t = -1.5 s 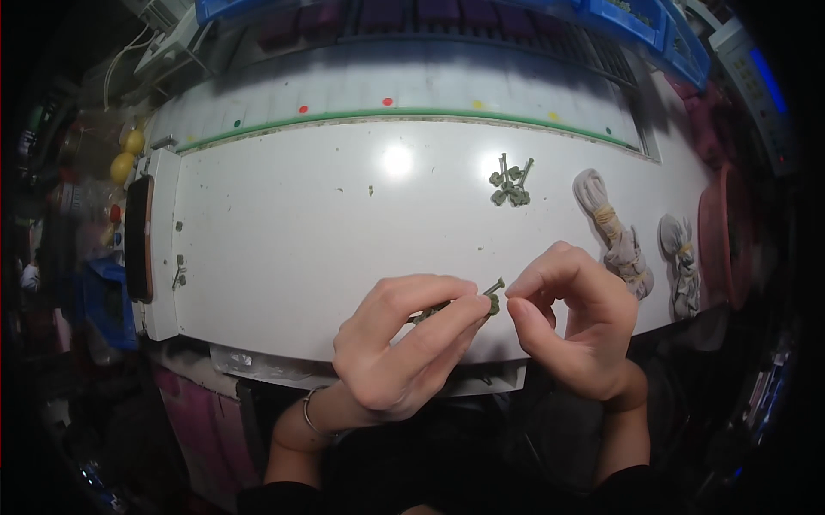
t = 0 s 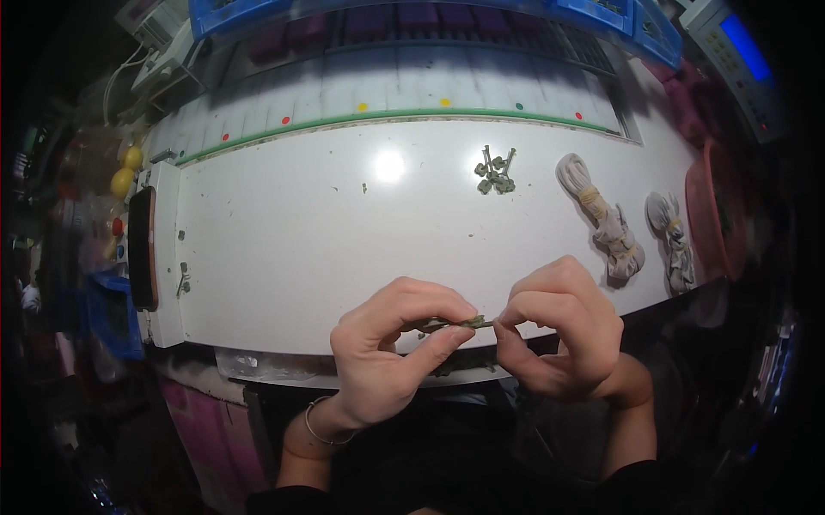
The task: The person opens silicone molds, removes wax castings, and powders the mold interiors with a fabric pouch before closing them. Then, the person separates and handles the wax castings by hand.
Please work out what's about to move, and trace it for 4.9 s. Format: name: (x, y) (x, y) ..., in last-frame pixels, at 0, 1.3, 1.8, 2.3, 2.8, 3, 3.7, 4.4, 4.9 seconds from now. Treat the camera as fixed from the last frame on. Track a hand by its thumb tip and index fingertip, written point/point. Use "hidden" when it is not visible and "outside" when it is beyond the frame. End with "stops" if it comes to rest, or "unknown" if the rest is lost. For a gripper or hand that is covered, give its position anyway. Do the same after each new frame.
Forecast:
green clover-shaped wax sprig: (472, 322) (456, 294) (450, 252) (413, 259) (437, 293) (425, 259) (397, 250) (381, 253) (390, 291)
green clover-shaped wax sprig: (487, 174) (487, 174) (487, 174) (487, 174) (487, 174) (487, 174) (494, 172) (459, 235) (460, 271)
bunch of green wax sprigs: (432, 324) (415, 293) (417, 290) (393, 287) (401, 307) (399, 288) (388, 256) (387, 258) (403, 300)
left hand: (467, 331)/(467, 308) (447, 310)/(449, 280) (447, 295)/(445, 263) (427, 280)/(436, 273) (444, 310)/(441, 299) (439, 283)/(435, 282) (413, 266)/(412, 241) (421, 250)/(423, 223) (454, 293)/(442, 265)
right hand: (501, 321)/(511, 308) (476, 313)/(483, 286) (475, 281)/(483, 260) (455, 291)/(449, 276) (458, 298)/(481, 334) (459, 298)/(457, 292) (515, 181)/(508, 160) (515, 237)/(506, 215) (521, 278)/(507, 261)

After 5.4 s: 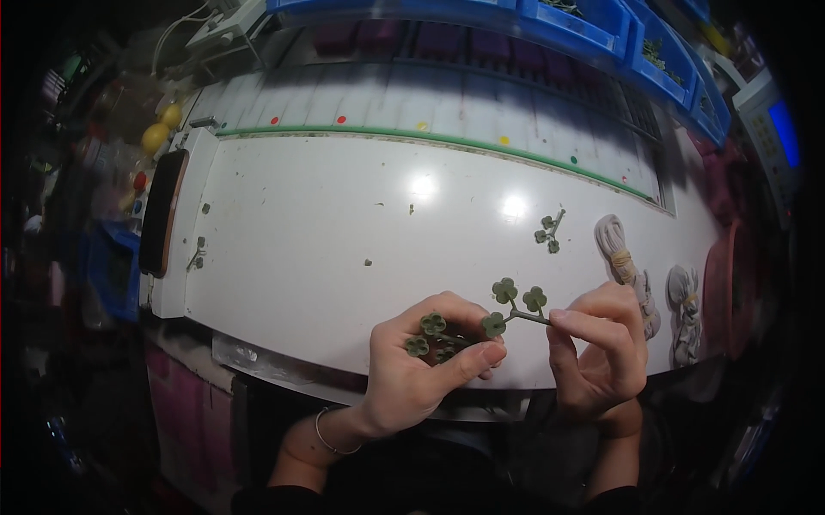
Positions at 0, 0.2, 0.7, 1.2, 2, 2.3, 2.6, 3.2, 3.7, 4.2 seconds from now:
green clover-shaped wax sprig: (516, 309) (517, 312) (451, 323) (282, 329) (339, 353) (401, 374) (415, 381) (420, 376) stops
bunch of green wax sprigs: (437, 349) (425, 350) (380, 344) (254, 346) (286, 372) (332, 392) (343, 398) (347, 395) (350, 389) (352, 385)
small thin metal blade: hidden hidden hidden hidden (372, 398) (413, 393) (425, 394) (432, 386) (440, 380) (446, 375)
left hand: (495, 352)/(491, 327) (493, 345)/(483, 311) (441, 342)/(436, 317) (299, 334)/(286, 312) (341, 361)/(332, 342) (391, 380)/(389, 363) (401, 388)/(409, 369) (407, 383)/(409, 366) (407, 378)/(412, 365) (413, 382)/(419, 358)
right hand: (550, 326)/(560, 314) (550, 330)/(559, 320) (515, 332)/(511, 316) (388, 385)/(370, 366) (403, 429)/(371, 402) (431, 400)/(410, 381) (436, 394)/(439, 375) (444, 391)/(448, 370) (449, 386)/(455, 369) (450, 393)/(446, 375)

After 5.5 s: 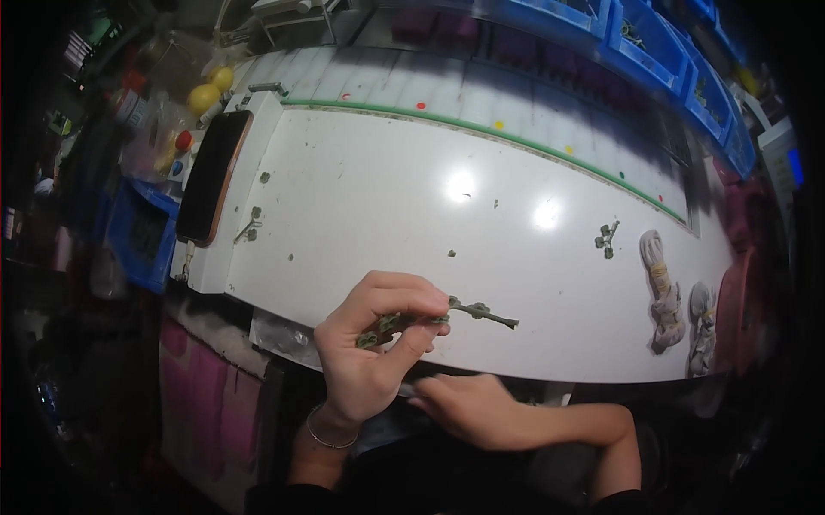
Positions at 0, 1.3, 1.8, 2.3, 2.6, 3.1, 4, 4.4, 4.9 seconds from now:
green clover-shaped wax sprig: (474, 312) (525, 286) (520, 276) (496, 293) hidden hidden hidden hidden hidden
green clover-shaped wax sprig: (607, 238) (607, 238) (607, 238) (600, 241) (587, 273) (589, 325) (583, 316) (566, 287) (509, 314)
bunch of green wax sprigs: (384, 330) (497, 316) (495, 310) (490, 294) (495, 290) (521, 317) (512, 331) (324, 241) hidden
left hand: (431, 323)/(439, 304) (543, 311)/(542, 304) (528, 305)/(530, 300) (506, 303)/(519, 283) (519, 294)/(525, 268) (540, 325)/(545, 310) (551, 339)/(544, 319) (319, 186)/(330, 177) (117, 168)/(115, 177)
right hand: (421, 405)/(419, 383) (547, 327)/(549, 319) (563, 334)/(565, 365) (611, 239)/(613, 228) (604, 290)/(610, 279) (594, 341)/(610, 322) (591, 335)/(604, 318) (586, 315)/(592, 303) (542, 324)/(541, 319)

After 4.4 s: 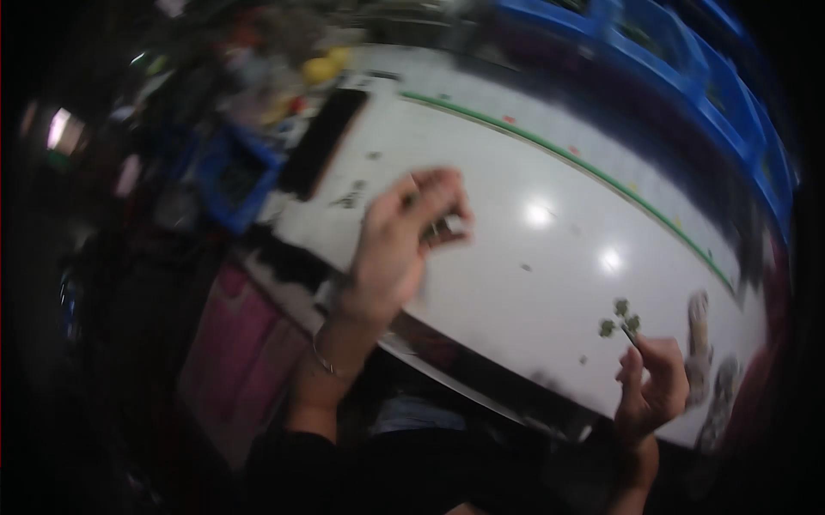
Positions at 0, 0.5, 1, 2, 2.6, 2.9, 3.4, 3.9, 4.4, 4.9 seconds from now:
green clover-shaped wax sprig: (621, 321) (563, 340) (507, 339) (501, 369) (595, 390) (597, 386) (597, 377) (593, 376) (583, 371) (583, 363)
small thin metal blade: hidden hidden hidden (540, 383) (588, 392) (593, 385) (594, 383) (592, 384) (587, 385) (585, 389)
left hand: (445, 180)/(451, 176) (226, 113)/(219, 121) (494, 323)/(506, 308) (492, 350)/(518, 332) (566, 379)/(588, 372) (567, 377)/(586, 372) (566, 375)/(587, 367) (571, 375)/(580, 367) (561, 372)/(575, 365) (562, 367)/(574, 361)
right hand: (631, 352)/(639, 340) (593, 351)/(594, 345) (512, 357)/(526, 349) (552, 398)/(548, 377) (592, 398)/(606, 382) (598, 388)/(608, 377) (602, 388)/(610, 379) (600, 387)/(608, 379) (597, 387)/(605, 378) (595, 391)/(601, 381)

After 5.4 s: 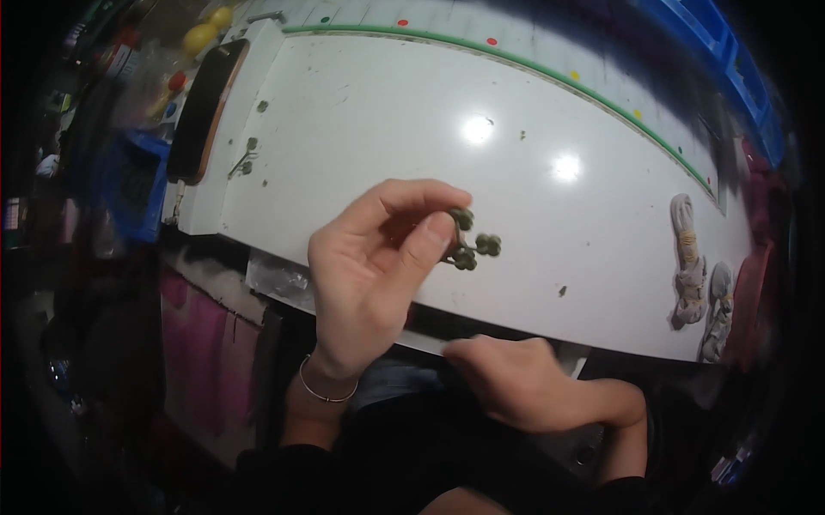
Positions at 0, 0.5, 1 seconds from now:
green clover-shaped wax sprig: (468, 241) (460, 240) (539, 219)
left hand: (452, 226)/(465, 201) (428, 224)/(435, 198) (515, 234)/(518, 209)
right hand: (467, 371)/(460, 356) (404, 340)/(410, 336) (533, 270)/(554, 252)

